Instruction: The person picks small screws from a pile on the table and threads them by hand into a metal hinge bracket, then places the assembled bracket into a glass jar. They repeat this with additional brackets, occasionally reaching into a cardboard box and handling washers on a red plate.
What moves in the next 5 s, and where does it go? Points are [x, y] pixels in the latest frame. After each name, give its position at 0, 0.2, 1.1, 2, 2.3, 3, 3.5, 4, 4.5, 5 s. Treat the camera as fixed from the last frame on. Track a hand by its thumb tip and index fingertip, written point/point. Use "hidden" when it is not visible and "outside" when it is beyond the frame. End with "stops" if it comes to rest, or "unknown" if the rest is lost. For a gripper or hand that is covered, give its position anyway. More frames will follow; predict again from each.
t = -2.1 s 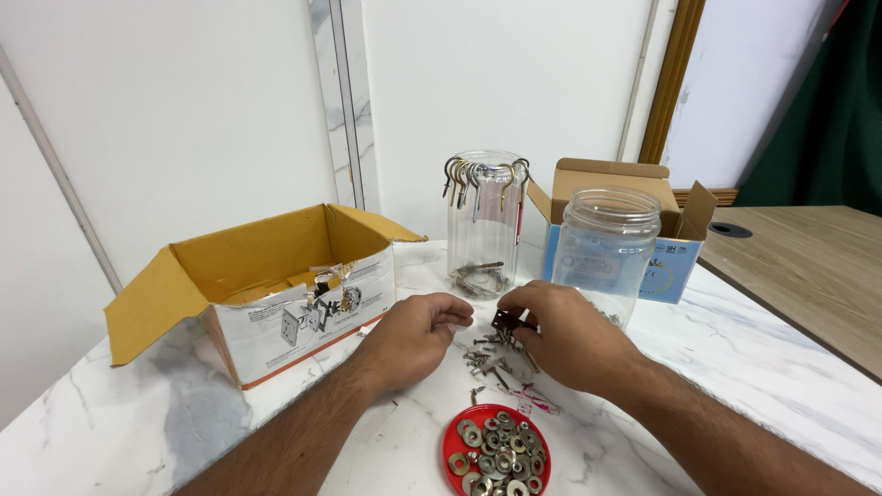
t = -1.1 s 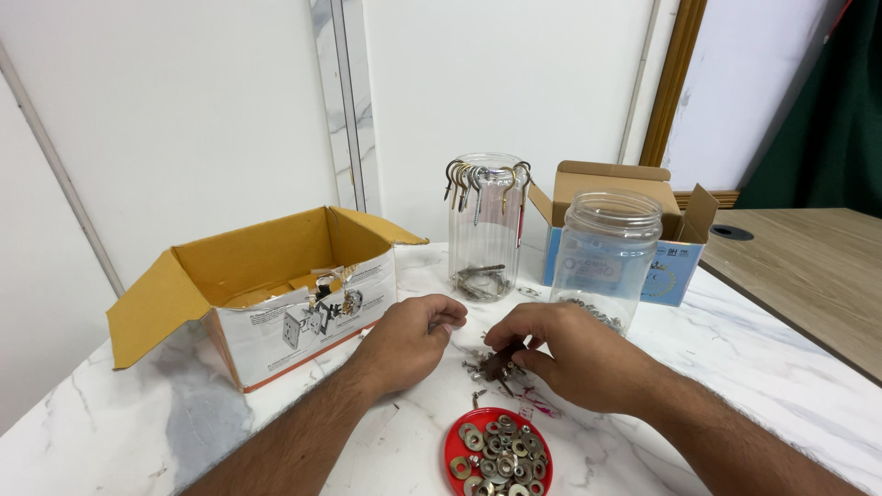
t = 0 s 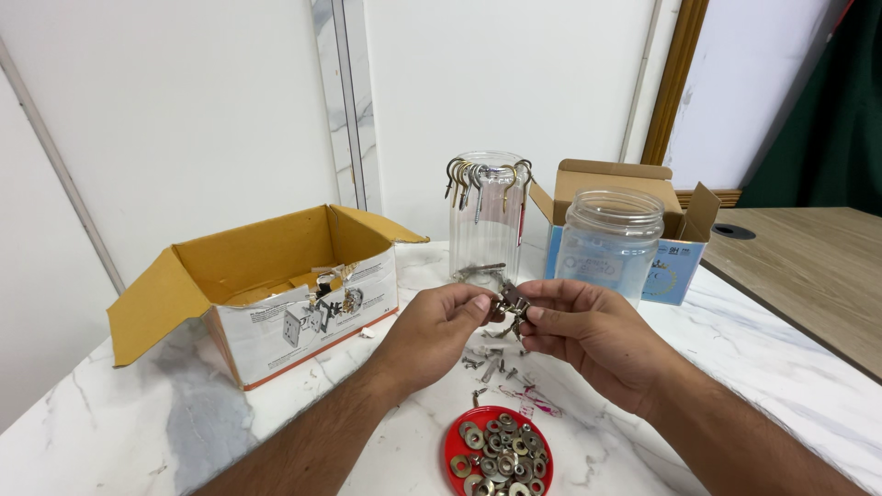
bunch of small screws: [510, 318] [510, 324] [519, 337] [522, 323] [522, 325] [503, 321] [511, 308] hidden hidden hidden
left hand: [485, 300]/[497, 304] [490, 298]/[503, 301] [506, 315]/[511, 307] [507, 302]/[510, 300] [498, 294]/[502, 294] [489, 301]/[494, 311] [485, 297]/[490, 306] [498, 306]/[505, 310] [494, 301]/[499, 309] [487, 303]/[492, 307]
right hand: [535, 311]/[520, 297] [534, 308]/[517, 300] [535, 294]/[503, 310] [542, 300]/[518, 312] [545, 293]/[505, 314] [523, 297]/[513, 320] [522, 311]/[504, 322] [506, 308]/[509, 332] [512, 303]/[510, 339] [523, 305]/[526, 336]

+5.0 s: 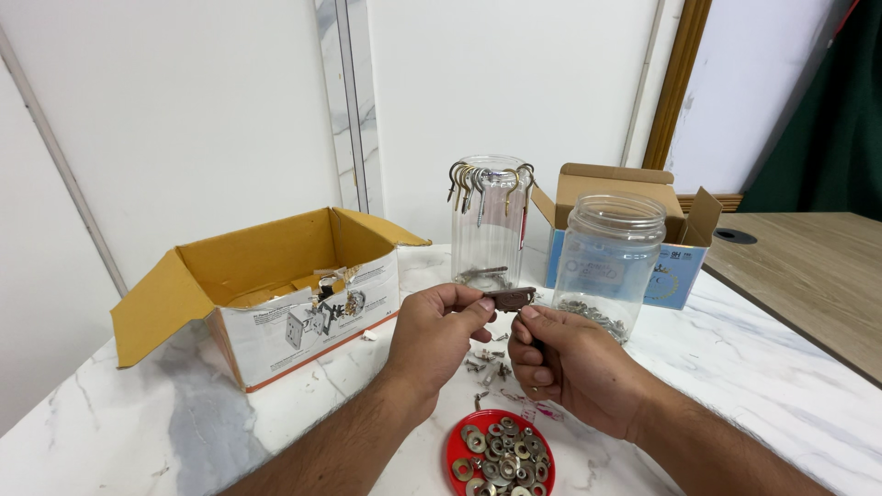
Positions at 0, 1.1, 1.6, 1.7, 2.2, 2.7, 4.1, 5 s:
brown magnetic catch bracket: [510, 299] [516, 303] [516, 305] [516, 305] [514, 300] [516, 309] [508, 302] [485, 296]
bunch of small screws: hidden [531, 335] [537, 324] [540, 325] [541, 317] [542, 334] hidden [646, 80]
left hand: [490, 306]/[495, 309] [492, 309]/[499, 315] [493, 311]/[500, 314] [492, 311]/[501, 315] [487, 307]/[496, 312] [492, 310]/[499, 316] [485, 307]/[492, 312] [463, 301]/[470, 309]
right hand: [527, 308]/[530, 339] [556, 286]/[511, 332] [552, 286]/[530, 327] [550, 285]/[532, 327] [550, 288]/[535, 324] [551, 287]/[513, 323] [532, 309]/[531, 324] [655, 68]/[642, 121]

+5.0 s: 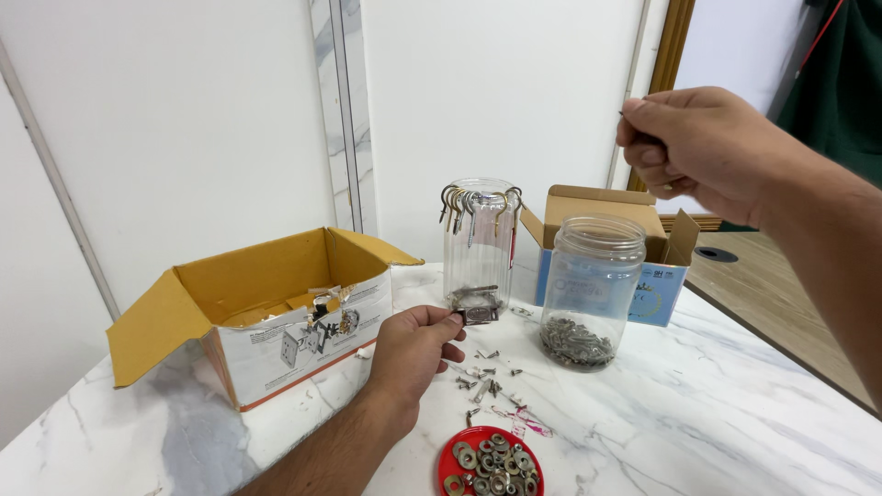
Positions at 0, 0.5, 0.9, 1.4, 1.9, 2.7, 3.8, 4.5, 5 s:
brown magnetic catch bracket: [477, 314] [479, 321] [481, 321] [481, 322] [468, 335] [461, 354] [512, 370] [519, 382] [511, 386]
left hand: [456, 320]/[463, 327] [459, 324]/[464, 332] [459, 325]/[464, 332] [459, 325]/[464, 331] [454, 332]/[450, 337] [441, 365]/[438, 364] [485, 375]/[483, 374] [490, 383]/[493, 378] [481, 393]/[482, 389]
right hand: [630, 104]/[621, 151] [577, 197]/[587, 216] [568, 208]/[576, 224] [591, 216]/[577, 218] [521, 386]/[518, 346] [499, 368]/[478, 363] [551, 324]/[510, 341] [561, 313]/[515, 345] [561, 315]/[516, 353]

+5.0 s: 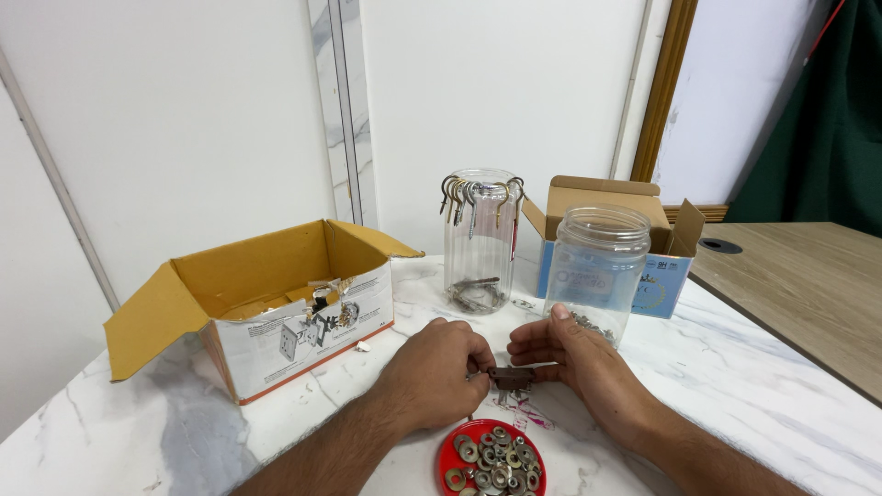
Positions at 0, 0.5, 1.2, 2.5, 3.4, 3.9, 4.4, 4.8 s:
brown magnetic catch bracket: [511, 376] [506, 354] [517, 362] [476, 330] [478, 332] [480, 334] [482, 345] [486, 365]
small flat silvery strip: [490, 385] [490, 385] [490, 385] [509, 400] [513, 356] [614, 146] [600, 178] [506, 313]
left hand: [480, 383]/[481, 379] [480, 359]/[479, 355] [489, 362]/[487, 359] [454, 336]/[451, 333] [455, 339]/[451, 335] [456, 341]/[453, 335] [459, 352]/[457, 346] [462, 361]/[478, 339]
right hand: [562, 304]/[516, 343] [572, 301]/[522, 332] [556, 319]/[523, 333] [537, 400]/[510, 387] [525, 363]/[531, 358] [625, 168]/[632, 166] [612, 201]/[617, 196] [517, 329]/[523, 319]

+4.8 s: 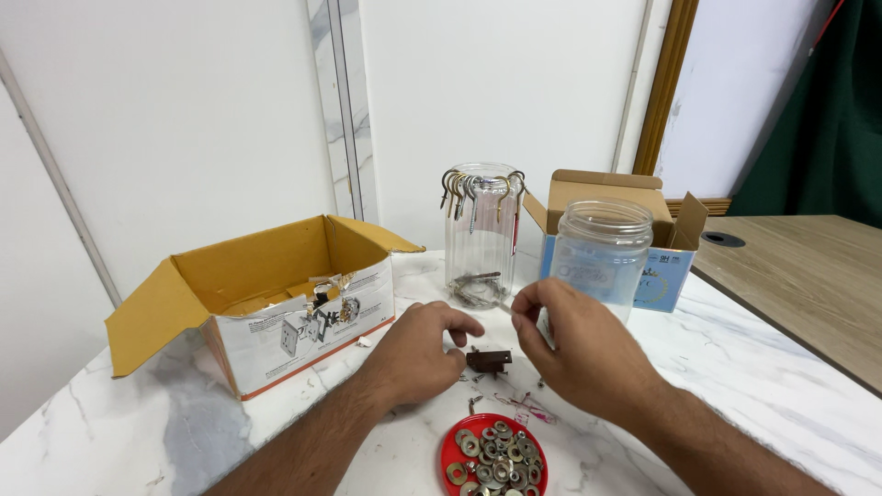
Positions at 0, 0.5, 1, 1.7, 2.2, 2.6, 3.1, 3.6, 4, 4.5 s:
brown magnetic catch bracket: [488, 360] [488, 360] [488, 360] [488, 362] [495, 357] [490, 386] [488, 399] [487, 376] [481, 356] [475, 340]
small flat silvery strip: [506, 309] [449, 256] hidden hidden hidden hidden hidden hidden hidden hidden
left hand: [463, 357]/[479, 335] [457, 263]/[459, 254] [332, 233]/[328, 222] [503, 390]/[493, 362] [482, 365]/[485, 351] [469, 398]/[473, 378] [463, 418]/[467, 398] [466, 386]/[468, 372] [464, 367]/[463, 351] [465, 355]/[460, 342]
right hand: [518, 325]/[524, 315] [499, 363]/[509, 328] [507, 382]/[527, 356] [510, 389]/[507, 364] [515, 375]/[506, 344] [509, 397]/[506, 377] [514, 417]/[505, 395] [509, 391]/[505, 372] [524, 366]/[520, 351] [523, 375]/[518, 361]

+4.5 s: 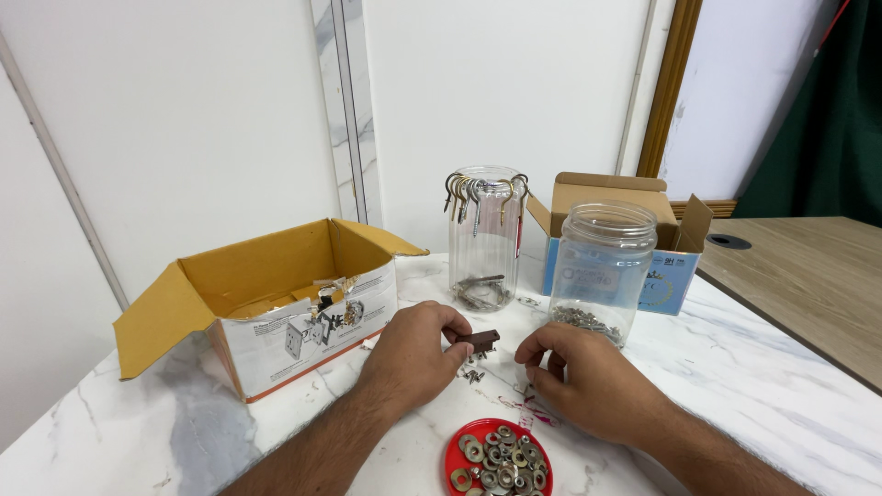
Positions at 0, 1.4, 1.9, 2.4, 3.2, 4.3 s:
brown magnetic catch bracket: [478, 340] [465, 325] [467, 324] [467, 325] [463, 319] [444, 304]
small metal screw: hidden hidden [514, 337] [621, 160] hidden hidden
left hand: [468, 356]/[463, 342] [452, 332]/[451, 329] [453, 332]/[450, 330] [452, 333]/[451, 330] [450, 328]/[449, 325] [432, 314]/[434, 315]
right hand: [526, 375]/[521, 361] [507, 404]/[498, 398] [522, 339]/[510, 333] [632, 160]/[628, 154] [546, 304]/[528, 297] [499, 413]/[488, 393]

